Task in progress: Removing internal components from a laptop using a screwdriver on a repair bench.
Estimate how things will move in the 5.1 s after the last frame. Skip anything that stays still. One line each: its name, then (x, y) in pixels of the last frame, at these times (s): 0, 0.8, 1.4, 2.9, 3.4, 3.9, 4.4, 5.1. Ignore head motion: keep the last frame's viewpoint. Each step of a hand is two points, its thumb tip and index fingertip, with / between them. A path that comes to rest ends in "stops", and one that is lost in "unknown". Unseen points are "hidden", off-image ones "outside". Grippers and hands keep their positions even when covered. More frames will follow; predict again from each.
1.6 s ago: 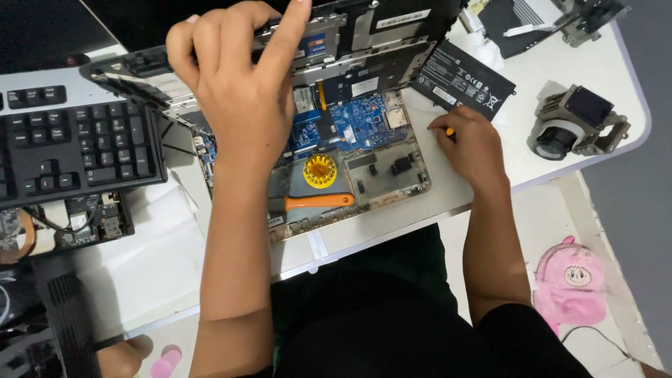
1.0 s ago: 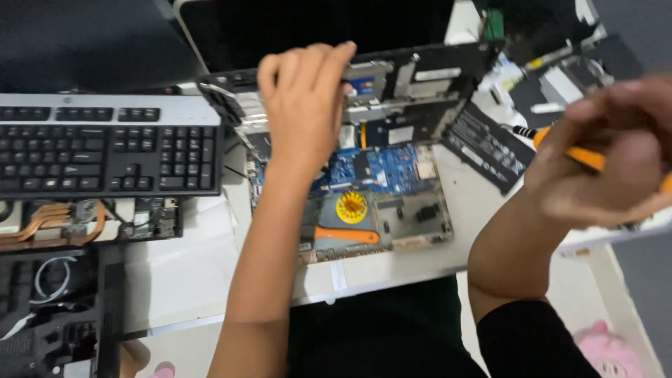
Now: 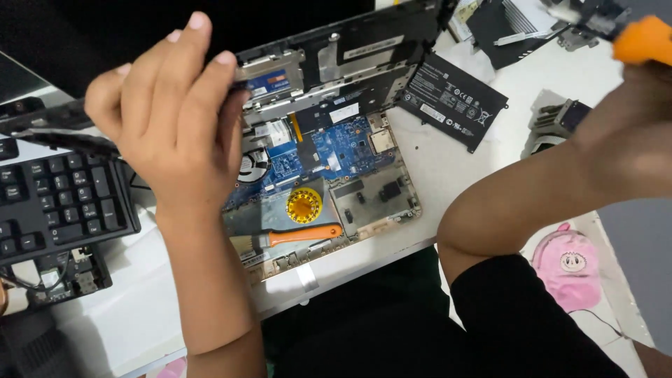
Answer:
orange and black screwdriver: (649, 42) (305, 147) (291, 133) (292, 133) (282, 147) (292, 136) (303, 119) (275, 161)
black laptop keyboard top cover: (257, 97) (239, 105) (238, 104) (242, 119) (247, 118) (242, 126) (238, 122) (241, 134)
left hand: (238, 89)/(227, 65) (189, 91)/(205, 69) (193, 85)/(202, 65) (215, 87)/(189, 66) (218, 89)/(188, 68) (219, 94)/(195, 80) (216, 94)/(192, 82) (222, 99)/(192, 99)
right hand: outside (285, 135)/(297, 147) (283, 124)/(279, 145) (280, 143)/(275, 130) (274, 234)/(261, 146) (293, 160)/(284, 154) (314, 151)/(329, 94) (301, 225)/(259, 191)

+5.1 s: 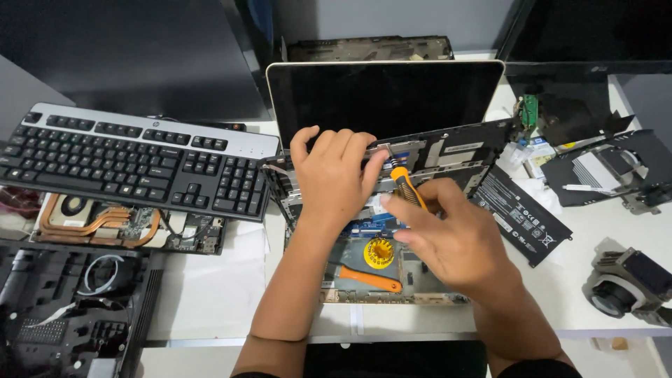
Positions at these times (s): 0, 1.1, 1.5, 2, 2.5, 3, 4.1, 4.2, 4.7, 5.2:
orange and black screwdriver: (405, 186) (400, 193) (406, 195) (413, 187) (407, 188) (411, 189) (422, 187) (419, 190) (419, 189) (418, 179)
right hand: (405, 231)/(387, 201) (395, 240)/(393, 213) (404, 245)/(418, 201) (415, 219)/(398, 206) (431, 212)/(409, 226) (437, 220)/(407, 222) (432, 220)/(409, 225) (432, 220)/(406, 220) (422, 236)/(411, 208) (421, 208)/(427, 201)

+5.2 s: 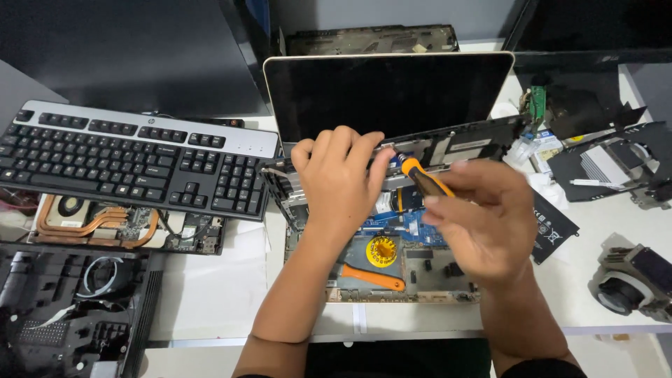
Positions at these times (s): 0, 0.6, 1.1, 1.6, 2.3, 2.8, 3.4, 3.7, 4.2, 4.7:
orange and black screwdriver: (423, 177) (444, 165) (443, 162) (458, 164) (428, 179) (404, 189) (416, 187) (418, 184) (416, 187) (421, 183)
right hand: (427, 208)/(433, 201) (470, 178)/(480, 156) (468, 174)/(459, 188) (492, 176)/(484, 192) (446, 199)/(438, 207) (417, 226)/(397, 227) (415, 226)/(423, 211) (435, 222)/(421, 228) (445, 235)/(419, 237) (441, 215)/(434, 224)

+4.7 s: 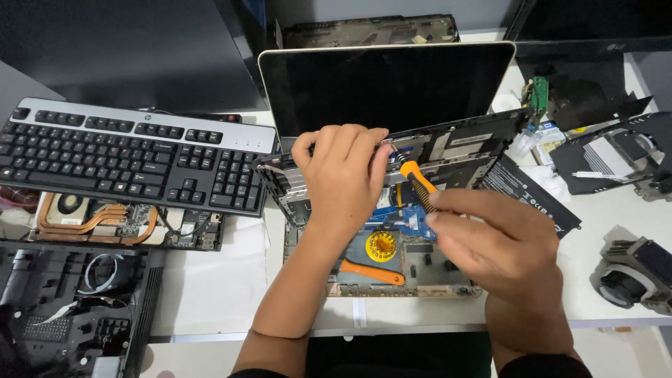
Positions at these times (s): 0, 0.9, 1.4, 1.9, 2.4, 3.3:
orange and black screwdriver: (418, 180) (416, 181) (431, 171) (426, 179) (409, 185) (444, 185)
left hand: (385, 139)/(384, 137) (383, 139)/(386, 142) (384, 139)/(386, 146) (378, 138)/(391, 147) (377, 138)/(388, 146) (366, 140)/(380, 151)
right hand: (438, 211)/(431, 221) (437, 217)/(433, 229) (457, 196)/(467, 203) (451, 228)/(437, 236) (426, 238)/(419, 252) (474, 210)/(471, 231)

